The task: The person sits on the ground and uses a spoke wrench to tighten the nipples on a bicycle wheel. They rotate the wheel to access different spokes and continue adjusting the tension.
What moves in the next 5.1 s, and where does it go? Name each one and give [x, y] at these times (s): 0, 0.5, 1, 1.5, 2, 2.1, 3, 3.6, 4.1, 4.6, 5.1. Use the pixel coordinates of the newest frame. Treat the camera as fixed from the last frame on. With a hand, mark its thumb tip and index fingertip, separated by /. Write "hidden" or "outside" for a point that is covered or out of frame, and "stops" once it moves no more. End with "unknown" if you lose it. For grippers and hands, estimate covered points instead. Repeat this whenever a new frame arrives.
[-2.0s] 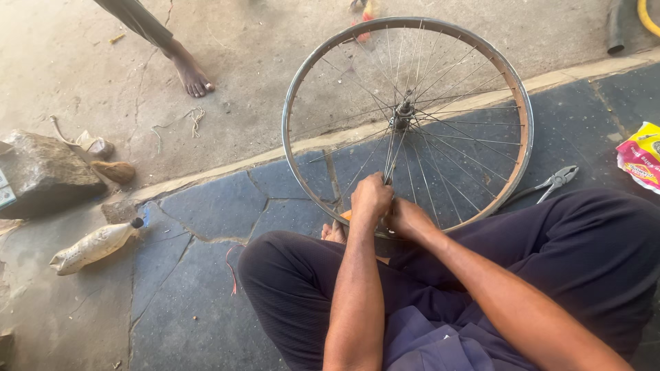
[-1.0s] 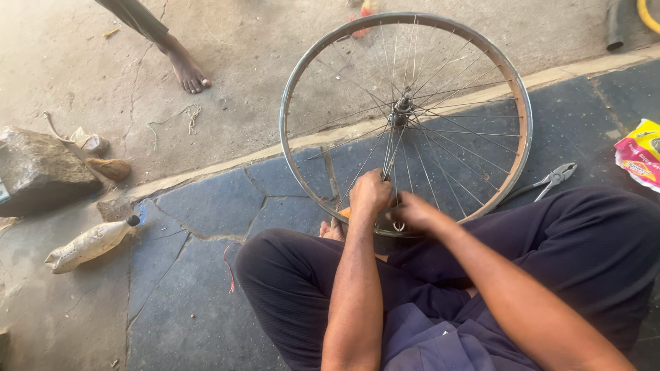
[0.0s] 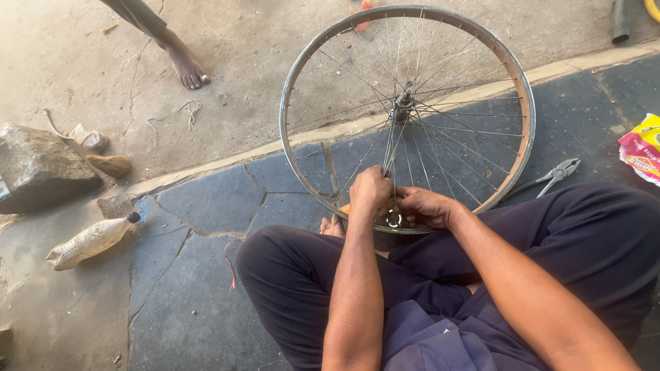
right hand: [389, 205]/[381, 198] [384, 218]/[397, 205] [388, 218]/[385, 211] [389, 204]/[379, 196] [386, 212]/[395, 203] [383, 212]/[385, 201] [398, 215]/[400, 208] [380, 215]/[388, 195] [385, 218]/[396, 203] [385, 216]/[386, 202] [389, 213]/[398, 202]

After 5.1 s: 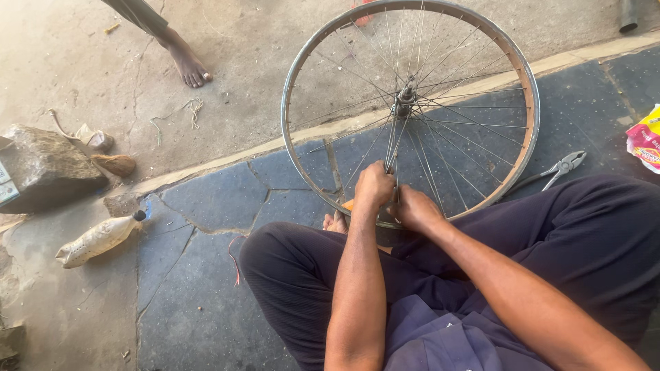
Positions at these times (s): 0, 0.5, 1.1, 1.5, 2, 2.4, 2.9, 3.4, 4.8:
right hand: [390, 209]/[400, 198] [387, 209]/[395, 194] [399, 203]/[394, 205] [383, 205]/[381, 203] [392, 203]/[390, 204] [386, 207]/[391, 201] [389, 206]/[389, 203] [391, 208]/[391, 204] [397, 203]/[395, 205]

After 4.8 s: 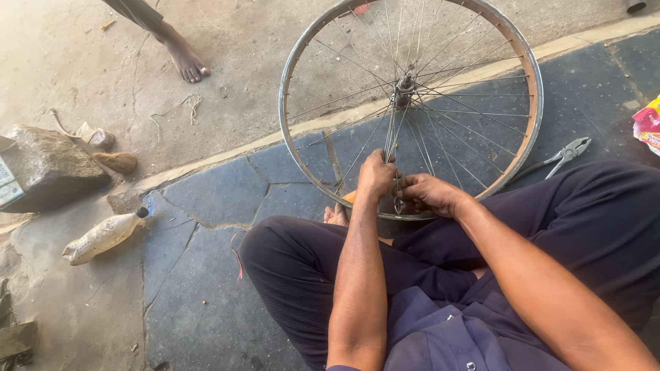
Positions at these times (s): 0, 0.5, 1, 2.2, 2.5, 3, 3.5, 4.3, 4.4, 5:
spoked metal bicycle wheel: [406, 91] [406, 91] [407, 91] [403, 89] [407, 91] [406, 92] [409, 95] [381, 109] [388, 109] [393, 109]
left hand: [390, 165]/[391, 159] [390, 165]/[390, 158] [390, 163]/[392, 157] [389, 164]/[385, 160] [391, 163]/[386, 160] [389, 165]/[388, 158] [393, 168]/[389, 163] [380, 181]/[373, 172] [380, 181]/[377, 174] [389, 181]/[378, 175]
right hand: [398, 193]/[396, 195] [398, 190]/[388, 186] [388, 197]/[394, 194] [391, 196]/[384, 186] [388, 188]/[384, 186] [389, 191]/[385, 187] [394, 191]/[389, 193] [398, 200]/[395, 193] [398, 203]/[393, 196] [390, 204]/[384, 204]

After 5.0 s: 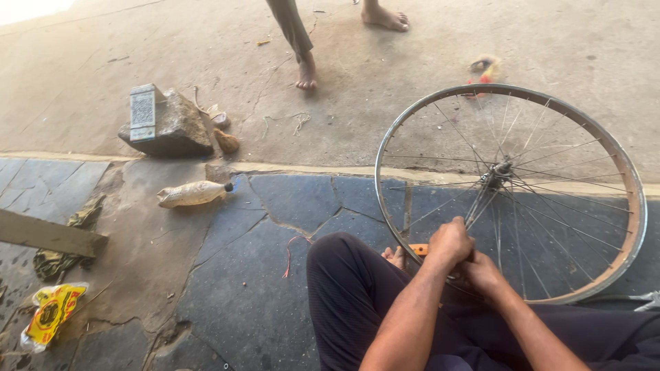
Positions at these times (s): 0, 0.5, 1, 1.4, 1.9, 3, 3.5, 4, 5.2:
spoked metal bicycle wheel: [499, 176] [500, 175] [507, 177] [504, 175] [505, 177] [505, 172] [507, 167] [507, 166] [508, 162]
round metal spoke wrench: [458, 276] [453, 272] [453, 270] [454, 273] [457, 275] [472, 253] [547, 226] [539, 228] [506, 266]
left hand: [471, 238]/[460, 229] [463, 229]/[460, 224] [466, 238]/[443, 225] [466, 240]/[453, 227] [473, 244]/[451, 216] [436, 215]/[424, 194] [503, 234]/[508, 214] [506, 254]/[502, 220] [510, 234]/[502, 233]
right hand: [457, 262]/[451, 260] [460, 263]/[451, 252] [457, 263]/[450, 250] [447, 255]/[449, 261] [459, 265]/[453, 263] [474, 250]/[470, 241] [554, 223]/[554, 216] [546, 221]/[542, 218] [503, 255]/[505, 264]

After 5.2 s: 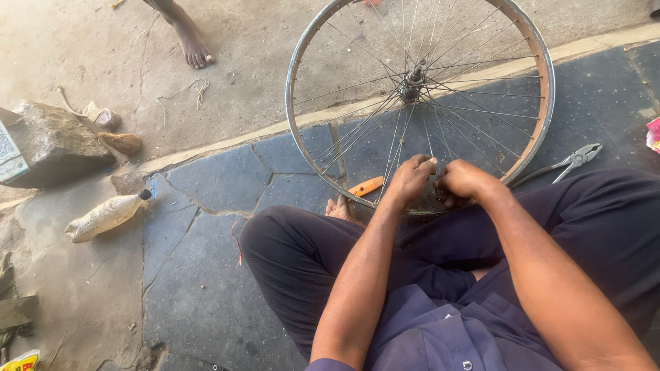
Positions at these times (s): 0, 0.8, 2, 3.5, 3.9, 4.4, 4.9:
spoked metal bicycle wheel: [415, 85] [413, 87] [415, 93] [414, 101] [412, 89] [411, 89] [411, 94]
round metal spoke wrench: [439, 191] [433, 193] [443, 201] [370, 202] [361, 186] [360, 185] [363, 190]
left hand: [433, 160]/[428, 159] [432, 158]/[430, 160] [436, 194]/[432, 187] [326, 149]/[299, 147] [345, 172]/[323, 179] [356, 184]/[339, 183] [359, 185]/[351, 187]
right hand: [434, 181]/[438, 188] [434, 190]/[438, 189] [441, 174]/[450, 175] [395, 183]/[392, 192] [404, 161]/[388, 171] [402, 159]/[389, 171] [395, 171]/[390, 180]

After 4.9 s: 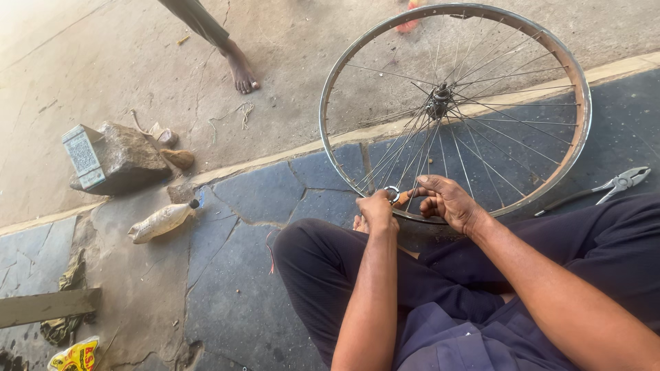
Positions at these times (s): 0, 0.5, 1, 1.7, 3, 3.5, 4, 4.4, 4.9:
spoked metal bicycle wheel: [441, 101] [440, 103] [448, 112] [430, 109] [459, 99] stops
round metal spoke wrench: [391, 195] [390, 196] [385, 196] [372, 182] [386, 187] [388, 189] [385, 187] [388, 195] [385, 188]
left hand: [387, 190]/[379, 192] [375, 188]/[375, 189] [381, 187]/[375, 190] [352, 163]/[352, 176] [371, 167]/[380, 173] stops
right hand: [423, 176]/[418, 185] [413, 191]/[418, 183] [396, 203]/[383, 186] [373, 181]/[379, 184] [384, 181]/[390, 176] [396, 198]/[380, 186] [387, 188]/[389, 183] [396, 197]/[385, 190] [385, 186]/[391, 180]

